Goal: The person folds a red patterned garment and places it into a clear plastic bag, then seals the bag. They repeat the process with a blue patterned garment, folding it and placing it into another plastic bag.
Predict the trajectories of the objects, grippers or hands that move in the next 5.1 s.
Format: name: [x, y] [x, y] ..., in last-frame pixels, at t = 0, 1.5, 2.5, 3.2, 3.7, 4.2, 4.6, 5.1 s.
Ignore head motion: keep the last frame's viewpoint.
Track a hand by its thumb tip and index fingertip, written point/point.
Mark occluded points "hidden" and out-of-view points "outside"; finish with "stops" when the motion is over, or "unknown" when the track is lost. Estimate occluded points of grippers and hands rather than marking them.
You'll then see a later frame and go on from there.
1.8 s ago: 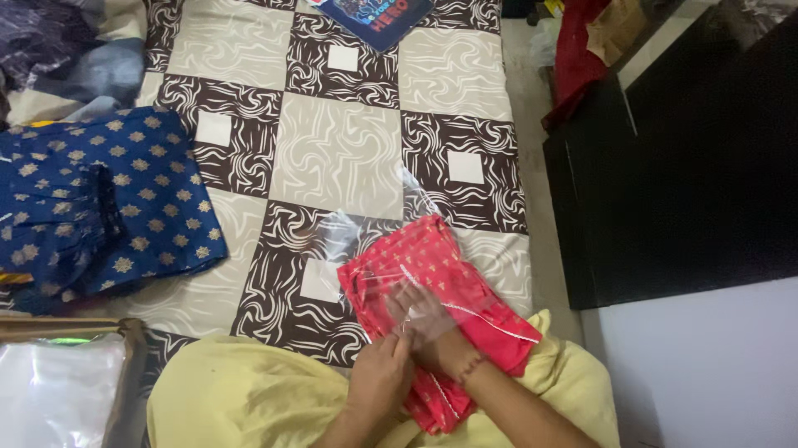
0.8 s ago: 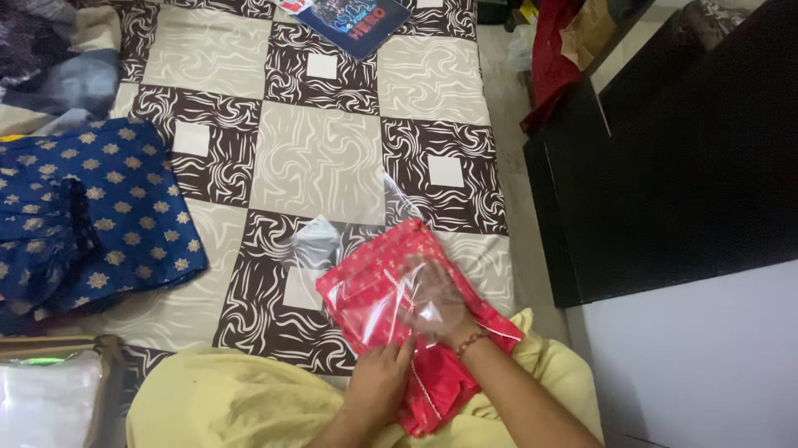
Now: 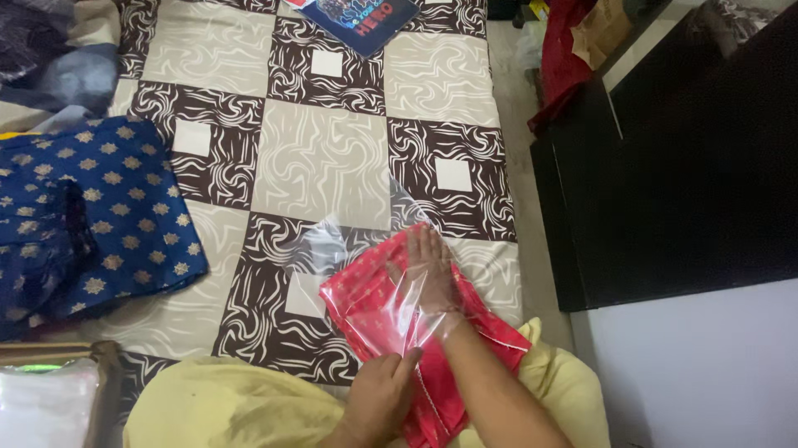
red patterned garment: [418, 324] [413, 325] [403, 287] [387, 259] [384, 256] [380, 249] [356, 223] [354, 220]
clear plastic bag: [383, 274] [385, 278] [379, 260] [368, 246] [366, 243] [364, 242] [357, 229] [358, 230]
left hand: [404, 381]/[416, 351] [376, 350]/[377, 346] [365, 334]/[379, 321] [361, 335]/[376, 333] [379, 326]/[376, 314] [377, 327]/[385, 328] [380, 326]/[386, 337] [370, 332]/[375, 341]
right hand: [393, 265]/[416, 230] [467, 336]/[464, 326] [430, 331]/[426, 319] [411, 301]/[406, 290] [422, 289]/[409, 282] [397, 289]/[390, 285] [370, 264]/[362, 261] [412, 266]/[407, 261]

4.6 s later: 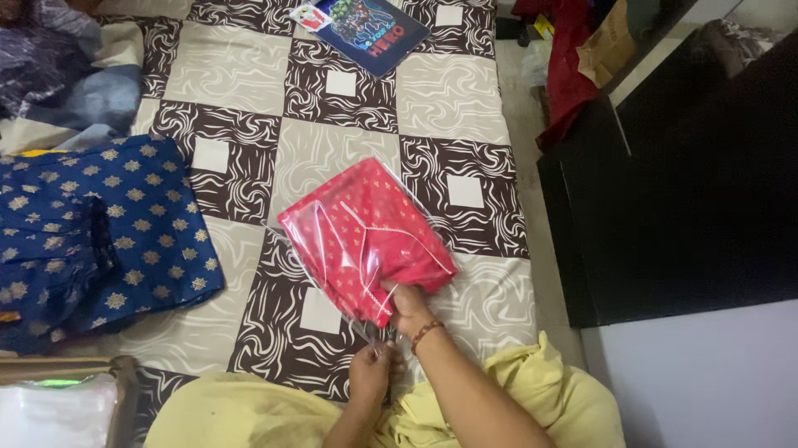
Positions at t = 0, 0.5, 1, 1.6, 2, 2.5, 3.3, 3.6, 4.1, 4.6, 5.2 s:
red patterned garment: [368, 239] [367, 237] [370, 245] [386, 268] [386, 268] [386, 268] [386, 268] [387, 273] [385, 274] [388, 275] [391, 269]
clear plastic bag: [368, 245] [371, 247] [375, 252] [392, 273] [394, 280] [391, 277] [392, 280] [392, 282] [390, 281] [393, 282] [397, 279]
left hand: [390, 343]/[396, 354] [381, 349]/[386, 359] [378, 340]/[375, 338] [404, 365]/[397, 362] [432, 403]/[434, 385] [433, 373]/[413, 336] [417, 398]/[409, 360] [422, 400]/[407, 362] [417, 399]/[407, 363] [419, 408]/[412, 379] [376, 382]/[375, 371]
right hand: [381, 280]/[372, 277] [423, 284]/[418, 278] [469, 261]/[469, 248] [483, 316]/[492, 316] [438, 328]/[430, 301] [452, 312]/[451, 300] [445, 339]/[440, 318] [399, 348]/[406, 331] [422, 300]/[439, 262] [390, 338]/[387, 303] [364, 340]/[357, 302]

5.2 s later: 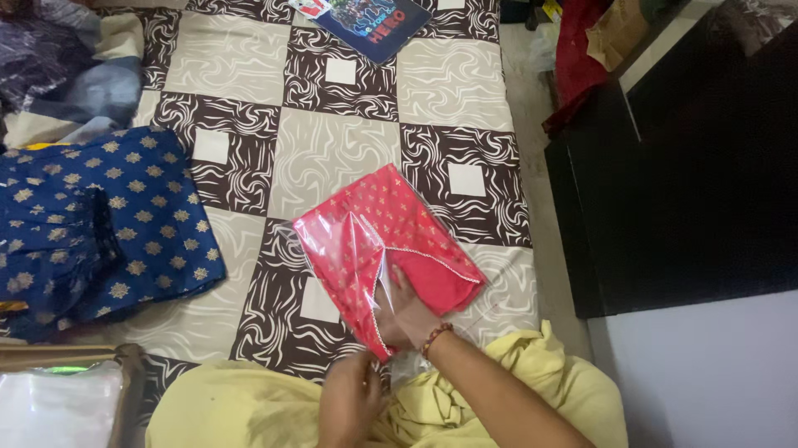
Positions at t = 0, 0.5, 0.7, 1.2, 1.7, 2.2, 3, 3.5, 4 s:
left hand: [374, 370]/[374, 359] [351, 296]/[335, 276] [379, 286]/[353, 263] [382, 298]/[352, 276] [402, 341]/[377, 301] [410, 388]/[409, 367] [389, 403]/[383, 409] [450, 362]/[449, 347] [502, 302]/[506, 290]
right hand: [363, 328]/[355, 291] [389, 341]/[377, 313] [384, 305]/[381, 275] [409, 268]/[430, 258] [464, 338]/[477, 311] [508, 315]/[491, 296] [500, 310]/[502, 296] [501, 304]/[503, 292] [510, 307]/[510, 292]

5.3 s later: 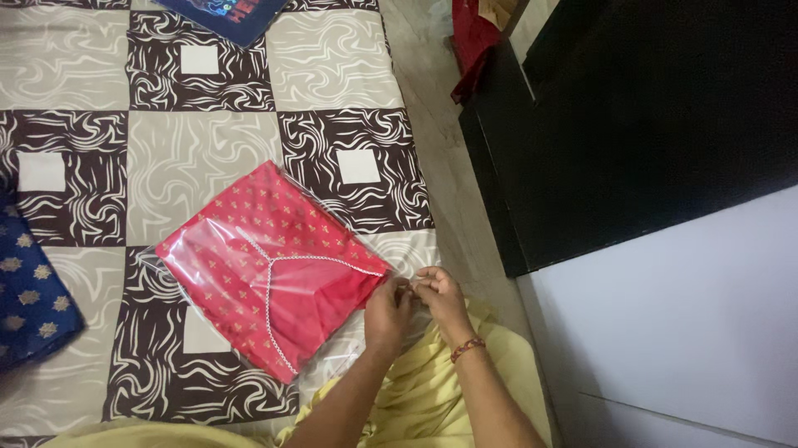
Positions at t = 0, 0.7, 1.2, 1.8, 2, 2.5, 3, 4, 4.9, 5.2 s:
left hand: [408, 292]/[404, 283] [408, 291]/[402, 295] [404, 285]/[400, 284] [408, 293]/[408, 287] [404, 286]/[406, 283] [400, 285]/[404, 289] [384, 340]/[382, 328] [290, 411]/[291, 397] [289, 394]/[306, 391] [300, 390]/[307, 386]
right hand: [416, 287]/[417, 275] [414, 286]/[416, 277] [415, 286]/[419, 276] [417, 287]/[420, 274] [418, 287]/[419, 272] [419, 279]/[424, 268] [417, 278]/[423, 272] [293, 408]/[292, 397] [297, 411]/[288, 399] [298, 409]/[296, 395]

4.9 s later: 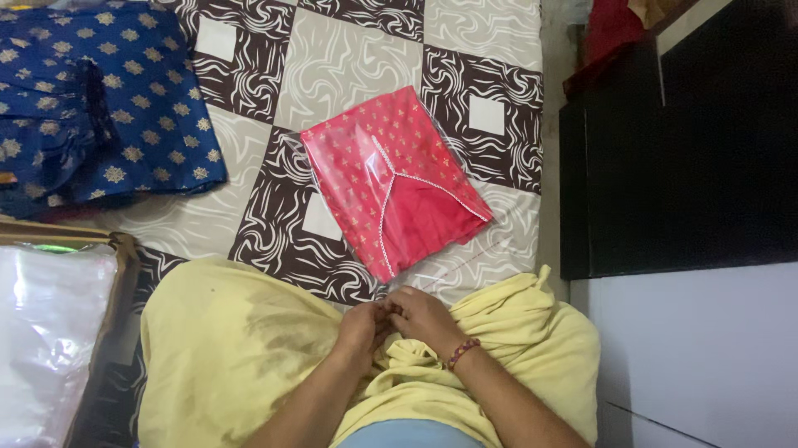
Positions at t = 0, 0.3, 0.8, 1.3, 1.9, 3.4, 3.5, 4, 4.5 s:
thin adhesive backing strip: [449, 271] [449, 271] [449, 271] [449, 270] [452, 269] [606, 267] [675, 309] hidden hidden
left hand: [377, 306]/[393, 308] [386, 306]/[393, 305] [386, 307]/[392, 305] [384, 306]/[392, 303] [385, 305]/[390, 305] [381, 305]/[389, 313] [381, 306]/[388, 314] [386, 315]/[385, 309] [399, 340]/[393, 331]
right hand: [394, 318]/[389, 305] [394, 318]/[394, 305] [392, 314]/[391, 303] [389, 313]/[391, 303] [403, 316]/[404, 309] [706, 304]/[706, 302] [774, 322]/[768, 320] [508, 301]/[506, 288] [424, 329]/[425, 325]

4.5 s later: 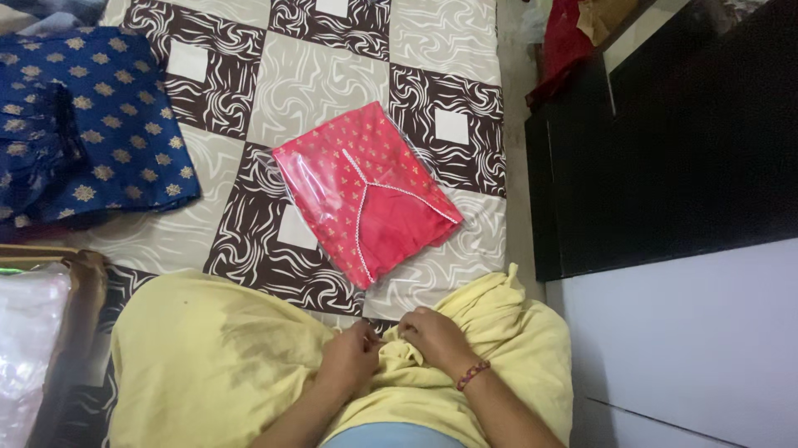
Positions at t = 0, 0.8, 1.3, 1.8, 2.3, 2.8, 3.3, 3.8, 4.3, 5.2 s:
thin adhesive backing strip: hidden [374, 309] [272, 243] hidden hidden hidden hidden hidden hidden hidden
left hand: [379, 349]/[373, 340] [389, 358]/[387, 304] [177, 248]/[196, 252] [156, 307]/[157, 307] [133, 336]/[123, 324] [390, 304]/[391, 277] [377, 323]/[380, 303] [372, 324]/[376, 309] [367, 317]/[369, 311] [368, 311]/[365, 307]
right hand: [403, 335]/[404, 332] [370, 318]/[369, 318] [345, 241]/[347, 239] [300, 314]/[296, 310] [362, 296]/[361, 285] [468, 219]/[474, 216] [463, 223]/[465, 224] [475, 235]/[480, 230] [485, 248]/[476, 235] [482, 233]/[480, 227]

